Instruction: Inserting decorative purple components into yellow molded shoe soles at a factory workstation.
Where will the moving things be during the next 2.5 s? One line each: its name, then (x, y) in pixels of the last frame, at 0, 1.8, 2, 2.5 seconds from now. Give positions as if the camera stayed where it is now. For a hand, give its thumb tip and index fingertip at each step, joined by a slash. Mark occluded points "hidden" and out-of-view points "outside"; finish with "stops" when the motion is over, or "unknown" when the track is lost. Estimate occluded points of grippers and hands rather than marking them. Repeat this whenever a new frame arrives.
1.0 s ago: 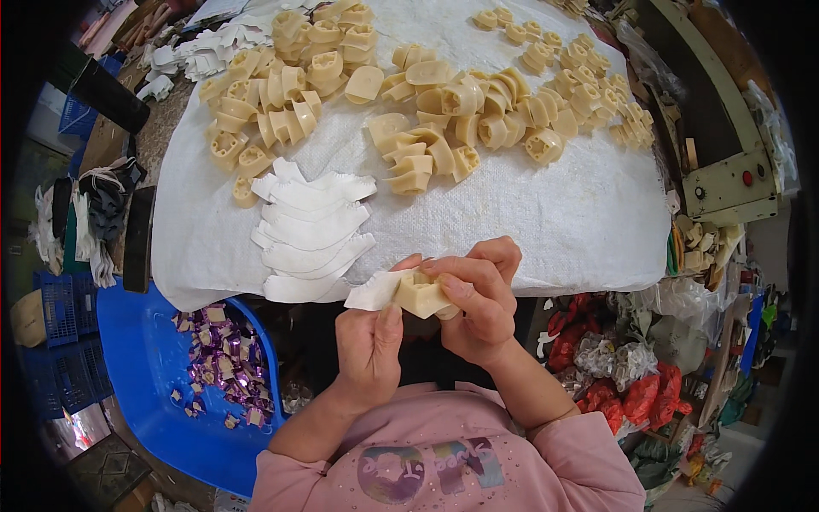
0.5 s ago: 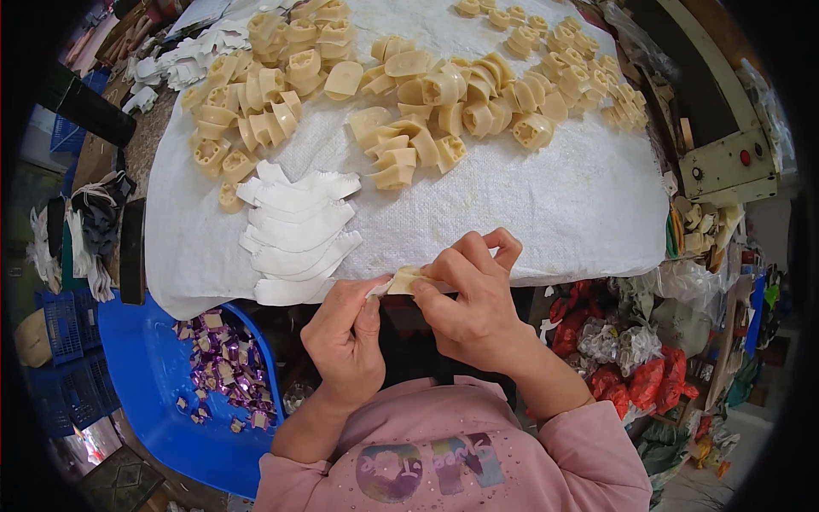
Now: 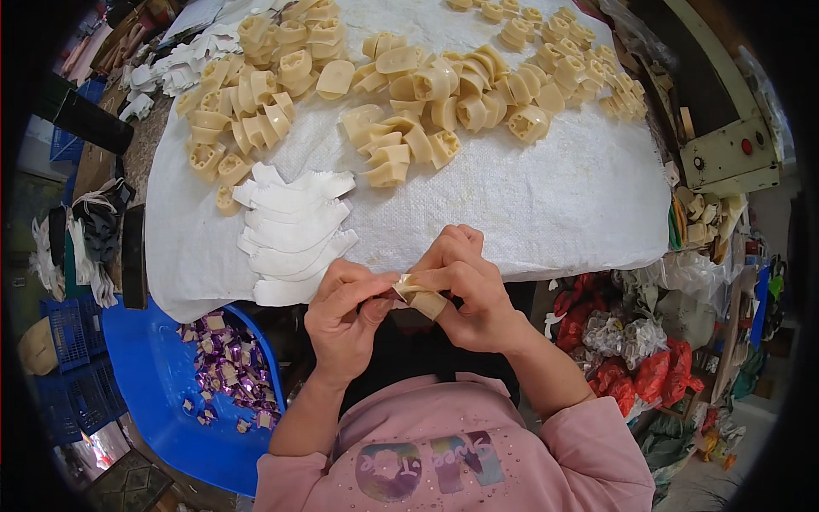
yellow molded heel block: (407, 289) (413, 290) (425, 324) (401, 291)
purple wrap strip with white backing: (392, 296) (401, 303) (407, 324) (371, 286)
left hand: (393, 299)/(392, 276) (395, 304)/(399, 299) (412, 324)/(403, 330) (395, 293)/(380, 272)
right hand: (424, 296)/(417, 290) (426, 295)/(415, 280) (435, 321)/(413, 272) (435, 267)/(420, 236)

